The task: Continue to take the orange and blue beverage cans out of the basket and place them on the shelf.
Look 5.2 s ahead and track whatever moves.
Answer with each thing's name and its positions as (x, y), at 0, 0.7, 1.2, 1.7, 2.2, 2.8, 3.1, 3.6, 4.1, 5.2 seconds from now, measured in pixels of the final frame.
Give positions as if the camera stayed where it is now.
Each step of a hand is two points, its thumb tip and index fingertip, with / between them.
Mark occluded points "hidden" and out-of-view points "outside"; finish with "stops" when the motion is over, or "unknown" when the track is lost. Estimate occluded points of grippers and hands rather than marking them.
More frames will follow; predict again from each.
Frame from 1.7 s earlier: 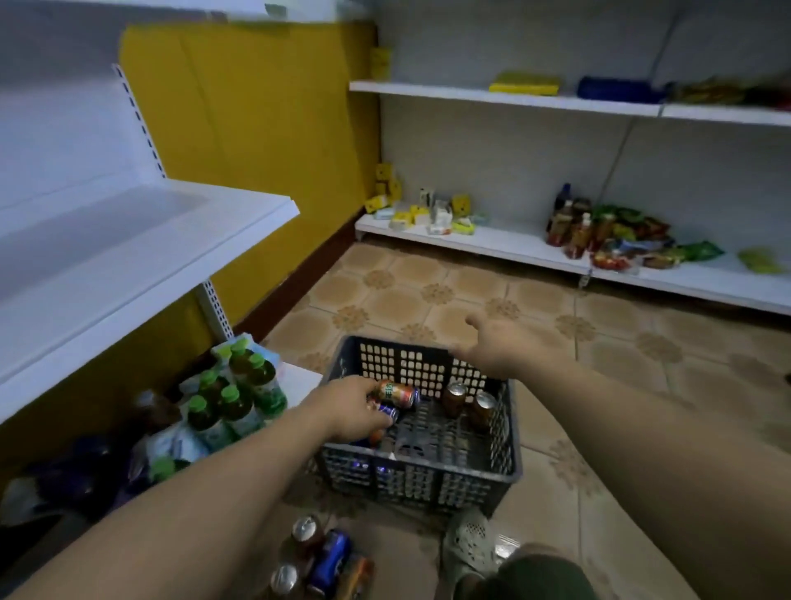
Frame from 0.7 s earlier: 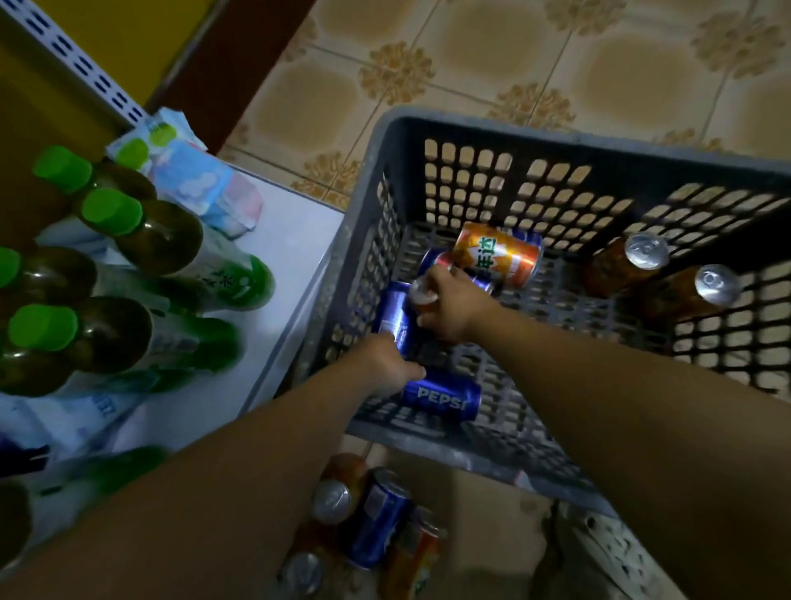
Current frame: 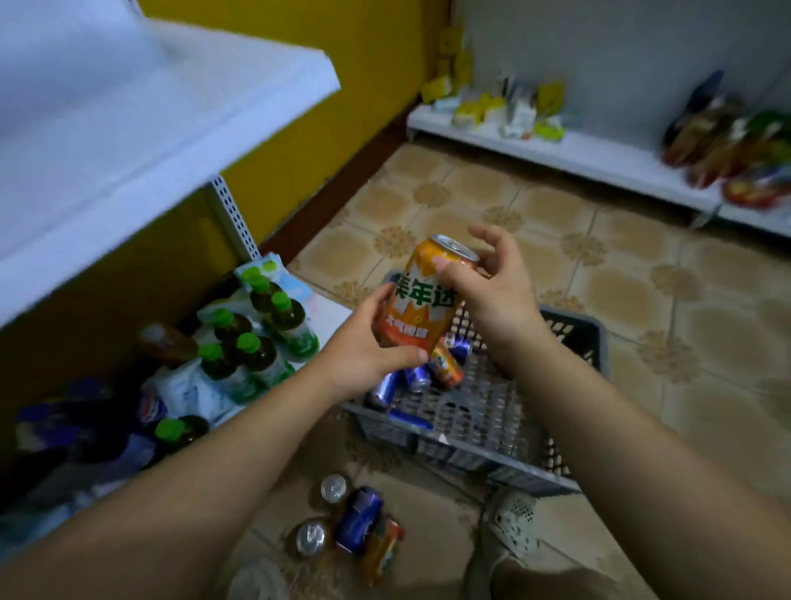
orange Mirinda can: (424, 297) hidden hidden hidden outside hidden hidden hidden hidden hidden
orange Mirinda can: (515, 341) (515, 341) (515, 341) (515, 341) (515, 341) (515, 341) (515, 341) (515, 341) (515, 341) (506, 293)

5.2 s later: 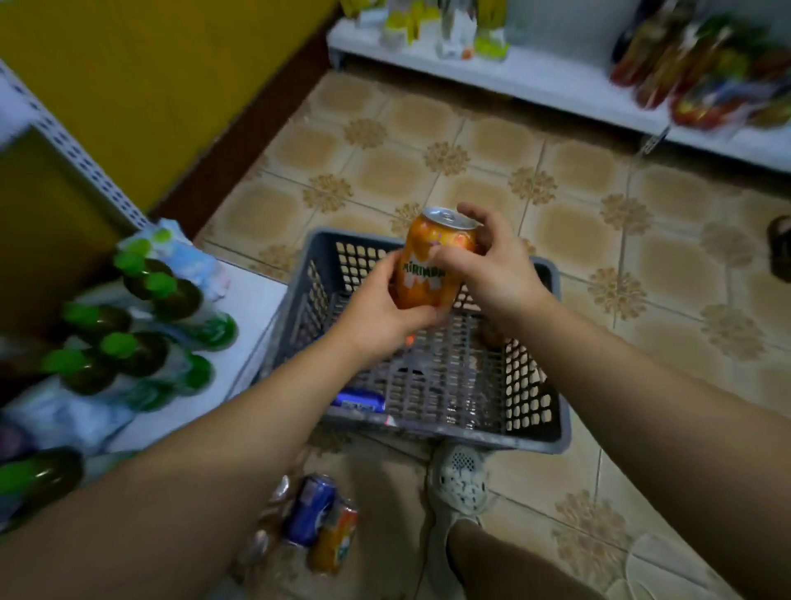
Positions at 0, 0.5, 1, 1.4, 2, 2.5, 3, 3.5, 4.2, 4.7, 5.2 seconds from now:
orange Mirinda can: (492, 332) (492, 332) (492, 332) (492, 332) (492, 332) (492, 332) (492, 332) (492, 332) (492, 332) (492, 332) (498, 317)

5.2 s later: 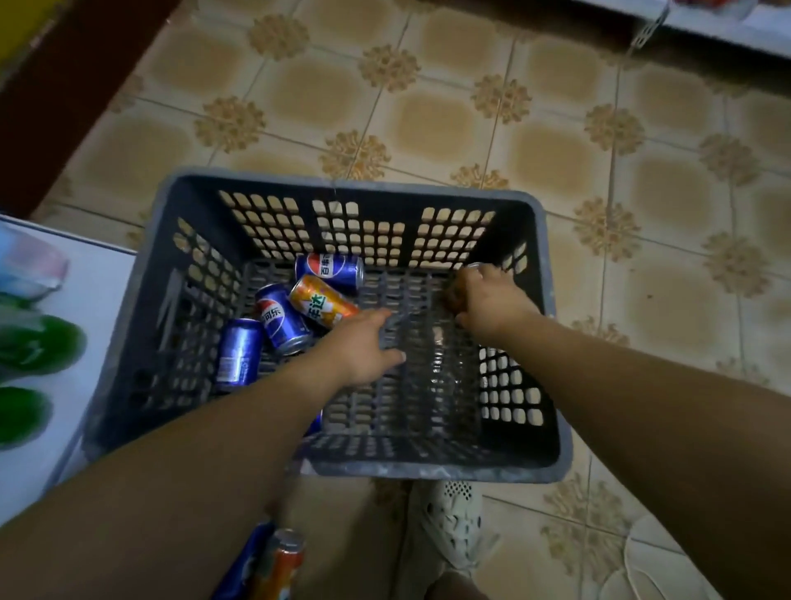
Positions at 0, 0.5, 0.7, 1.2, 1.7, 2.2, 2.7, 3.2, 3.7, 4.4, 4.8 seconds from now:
orange Mirinda can: (462, 288) (446, 315) (405, 330) hidden hidden hidden hidden hidden hidden hidden hidden
left hand: (406, 349)/(386, 303) (373, 344)/(356, 304) (389, 384)/(370, 308) unknown
right hand: (456, 314)/(461, 271) (442, 330)/(441, 291) (406, 349)/(405, 281) unknown

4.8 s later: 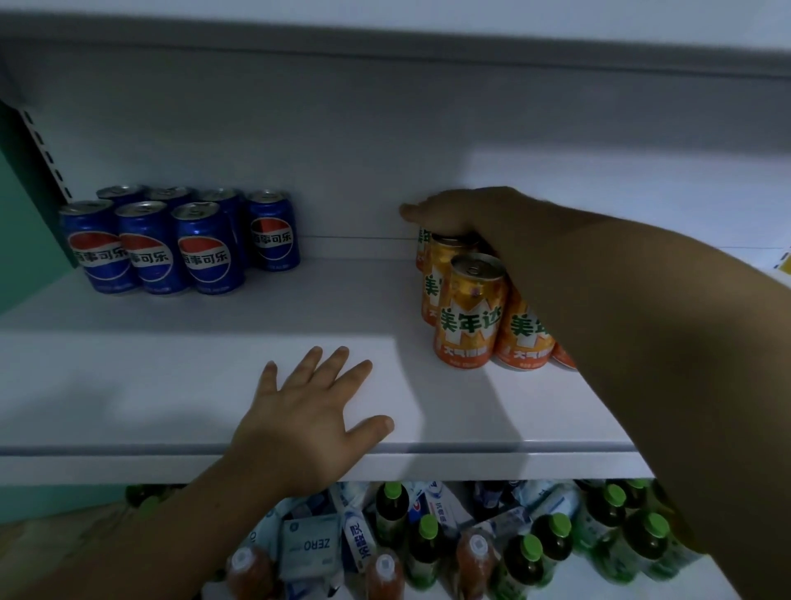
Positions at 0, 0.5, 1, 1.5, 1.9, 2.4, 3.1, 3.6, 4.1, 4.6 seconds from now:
left hand: (385, 421)/(371, 344) (397, 422)/(370, 346) (388, 408)/(365, 348) (533, 468)/(494, 376) outside unknown

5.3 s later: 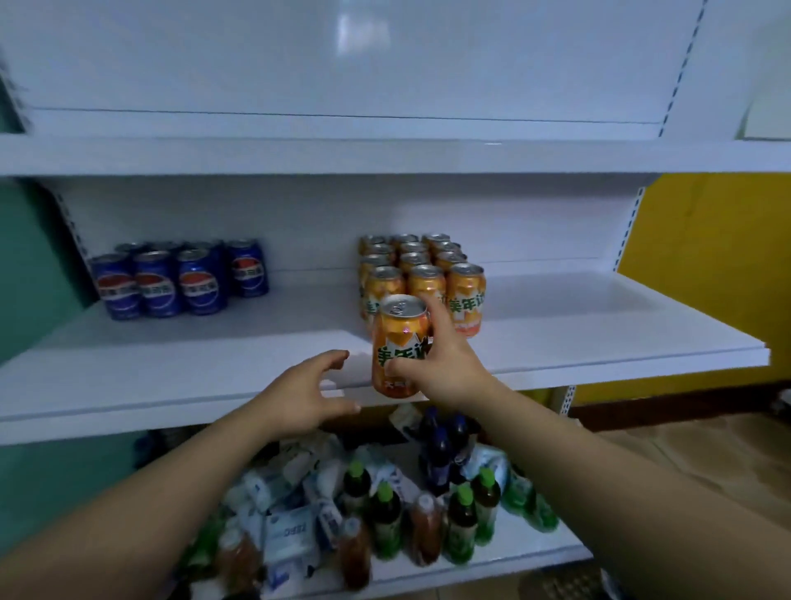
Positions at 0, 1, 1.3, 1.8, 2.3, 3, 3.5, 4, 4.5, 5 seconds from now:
orange Mirinda can: (400, 346) (306, 310) (309, 288) (313, 271) (319, 266) (313, 268) (321, 266) (329, 264) (318, 264) (318, 264)
left hand: (363, 404)/(348, 348) (286, 367)/(273, 341) (287, 365)/(274, 339) (284, 366)/(273, 339) (285, 368)/(274, 339) (285, 365)/(272, 337) (285, 365)/(271, 335) (284, 366)/(270, 336) (284, 364)/(271, 338) (419, 391)/(409, 342)
right hand: (390, 361)/(415, 289) (299, 318)/(317, 260) (298, 292)/(329, 267) (300, 280)/(330, 265) (305, 281)/(334, 269) (292, 254)/(317, 229) unknown

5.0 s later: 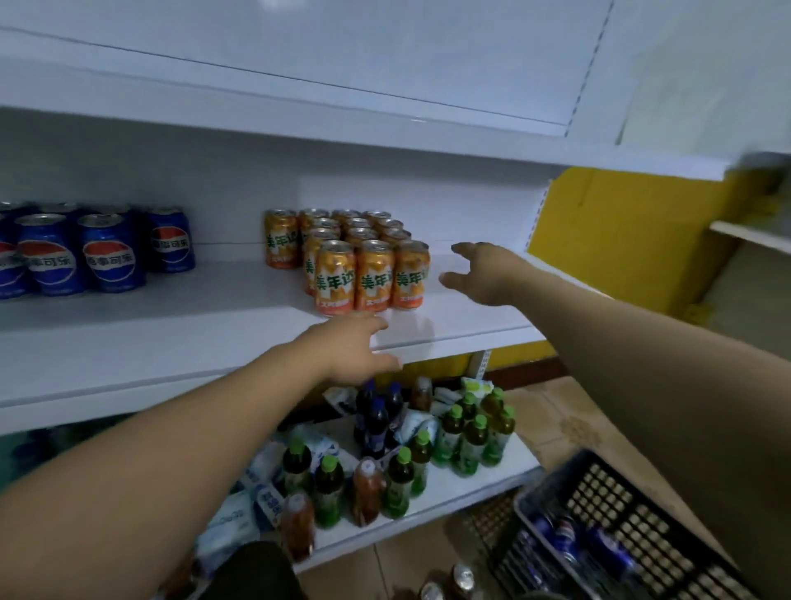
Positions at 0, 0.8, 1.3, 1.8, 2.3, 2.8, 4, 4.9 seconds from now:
blue Pepsi can: (565, 538) (565, 538) (565, 538) (573, 547) (630, 507) (623, 394) (187, 291) (184, 250)
left hand: (403, 360)/(386, 315) (686, 594)/(666, 551) (603, 568)/(587, 542) (569, 564)/(547, 546) (629, 532)/(623, 511) (609, 446)/(604, 398) (125, 349)/(100, 323) (121, 349)/(99, 320)
right hand: (437, 273)/(455, 243) (786, 599)/outside (653, 574)/(666, 587) (561, 539)/(571, 557) (627, 509)/(630, 506) (625, 392)/(645, 363) (162, 299)/(186, 250) (165, 258)/(188, 234)

